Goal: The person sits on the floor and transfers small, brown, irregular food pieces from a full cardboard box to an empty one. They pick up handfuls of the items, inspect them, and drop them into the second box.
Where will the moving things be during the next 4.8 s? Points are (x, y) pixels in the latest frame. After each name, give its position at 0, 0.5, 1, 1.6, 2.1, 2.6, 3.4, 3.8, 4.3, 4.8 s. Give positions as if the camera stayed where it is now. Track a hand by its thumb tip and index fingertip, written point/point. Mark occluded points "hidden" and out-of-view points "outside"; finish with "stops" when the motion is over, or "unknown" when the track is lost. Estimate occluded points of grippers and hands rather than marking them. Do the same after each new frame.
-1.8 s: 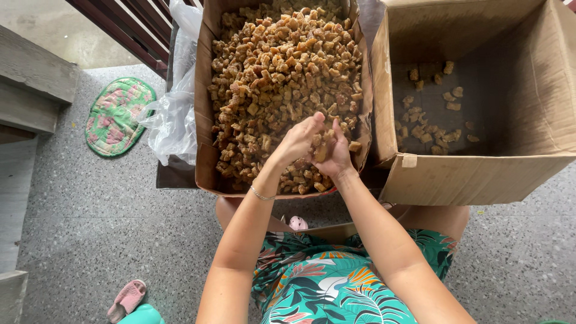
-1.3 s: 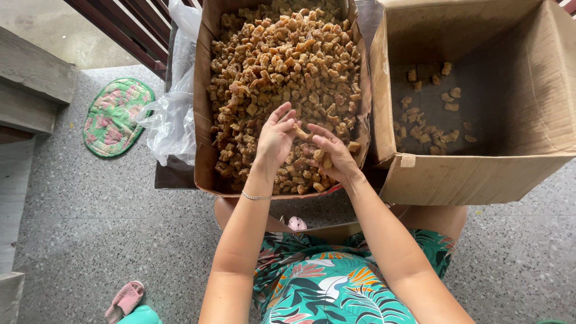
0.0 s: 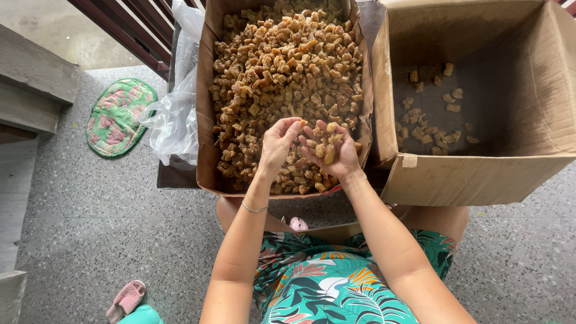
handful of brown food pieces: (325, 144) (329, 139) (329, 141) (447, 94) hidden hidden hidden hidden hidden hidden
handful of brown food pieces: hidden hidden hidden hidden hidden (308, 158) (321, 134) (322, 140) (317, 147) (318, 147)
left hand: (298, 123)/(301, 120) (312, 162)/(320, 145) (314, 147)/(319, 135) (302, 157)/(304, 139) (307, 183)/(316, 152) (305, 168)/(311, 140) (304, 123)/(304, 122) (289, 122)/(308, 124) (314, 137)/(312, 128) (309, 128)/(312, 126)
right hand: (336, 125)/(319, 122) (340, 123)/(325, 117) (337, 126)/(321, 119) (463, 66)/(455, 72) (395, 93)/(398, 84) (335, 128)/(333, 123) (346, 120)/(318, 118) (352, 120)/(326, 120) (323, 133)/(313, 131) (321, 135)/(315, 133)

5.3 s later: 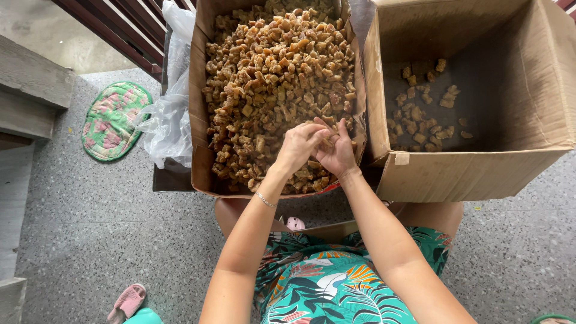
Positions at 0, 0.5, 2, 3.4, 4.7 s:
handful of brown food pieces: hidden hidden hidden (296, 140) (313, 154)
left hand: (325, 132)/(326, 127) (295, 127)/(303, 116) (309, 125)/(310, 129) (292, 142)/(288, 130) (311, 138)/(309, 138)
right hand: (344, 119)/(316, 119) (333, 124)/(324, 125) (332, 124)/(314, 125) (323, 121)/(318, 118) (321, 136)/(310, 144)

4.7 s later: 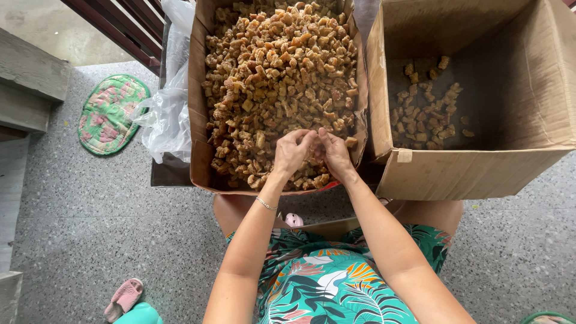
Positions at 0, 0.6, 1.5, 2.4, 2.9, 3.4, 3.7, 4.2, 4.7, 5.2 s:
left hand: (313, 134)/(310, 133) (302, 122)/(310, 121) (286, 122)/(305, 122) (304, 143)/(310, 133) (313, 137)/(310, 133) (311, 138)/(307, 126) (305, 134)/(309, 133) (284, 124)/(290, 123) (305, 125)/(318, 124) (306, 132)/(308, 120)
right hand: (323, 131)/(311, 140) (337, 121)/(323, 135) (334, 123)/(329, 136) (326, 130)/(318, 132) (326, 129)/(317, 126) (322, 133)/(315, 127) (322, 135)/(316, 130) (320, 134)/(315, 131) (344, 121)/(317, 124) (330, 128)/(317, 130)

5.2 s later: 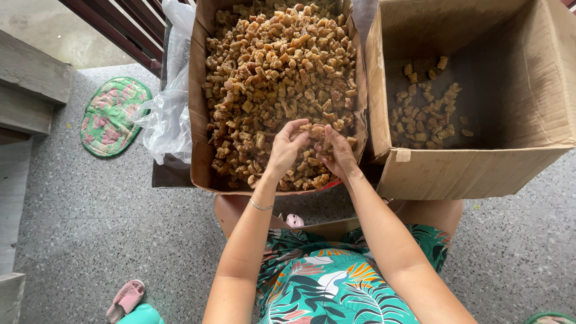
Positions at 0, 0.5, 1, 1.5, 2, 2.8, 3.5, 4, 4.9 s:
handful of brown food pieces: (316, 140) (318, 141) (320, 150) (326, 144) (326, 143) (328, 145) (317, 148) (482, 90) hidden
left hand: (307, 132)/(308, 121) (303, 133)/(310, 125) (316, 140)/(316, 131) (316, 136)/(320, 133) (314, 132)/(316, 122) (320, 127)/(326, 109) (304, 128)/(302, 121) (268, 135)/(246, 113) (312, 127)/(307, 113)
right hand: (330, 128)/(317, 130) (329, 128)/(321, 129) (325, 128)/(318, 136) (334, 124)/(319, 125) (336, 122)/(319, 128) (342, 120)/(320, 126) (323, 127)/(312, 136) (495, 66)/(499, 62) (331, 124)/(310, 128)

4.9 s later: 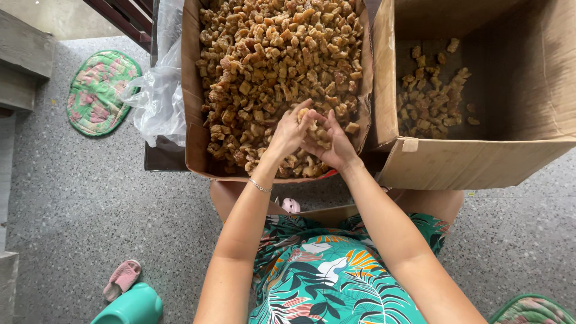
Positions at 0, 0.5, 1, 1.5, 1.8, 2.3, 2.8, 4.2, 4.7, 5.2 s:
handful of brown food pieces: (313, 128) (314, 126) (313, 131) (313, 133) (314, 138) (321, 128) (323, 123) (326, 130) (347, 125) hidden
left hand: (313, 113)/(308, 99) (283, 105)/(302, 107) (299, 119)/(302, 107) (299, 122)/(301, 115) (310, 125)/(307, 109) (306, 116)/(303, 114) (312, 138)/(313, 127) (304, 97)/(327, 95) (269, 135)/(267, 126) (282, 164)/(276, 133)
right hand: (334, 111)/(311, 114) (345, 108)/(321, 110) (324, 117)/(314, 119) (318, 121)/(314, 121) (316, 124)/(309, 124) (333, 113)/(321, 113) (357, 105)/(319, 103) (347, 107)/(315, 112) (349, 107)/(344, 105) (465, 59)/(482, 53)

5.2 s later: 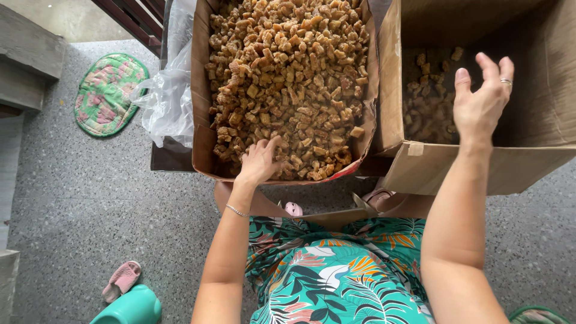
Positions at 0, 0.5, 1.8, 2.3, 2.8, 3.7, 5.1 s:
handful of brown food pieces: hidden (294, 157) (321, 131) (316, 134) (327, 129) (313, 130) (318, 135)
left hand: (285, 166)/(279, 136) (286, 175)/(281, 142) (313, 129)/(312, 116) (306, 120)/(306, 115) (324, 141)/(313, 121) (287, 119)/(297, 119) (294, 121)/(301, 115)
right hand: (465, 64)/(481, 58) (311, 128)/(308, 123) (335, 114)/(321, 111) (337, 114)/(317, 115) (351, 110)/(330, 110) (327, 126)/(318, 122) (327, 118)/(318, 126)

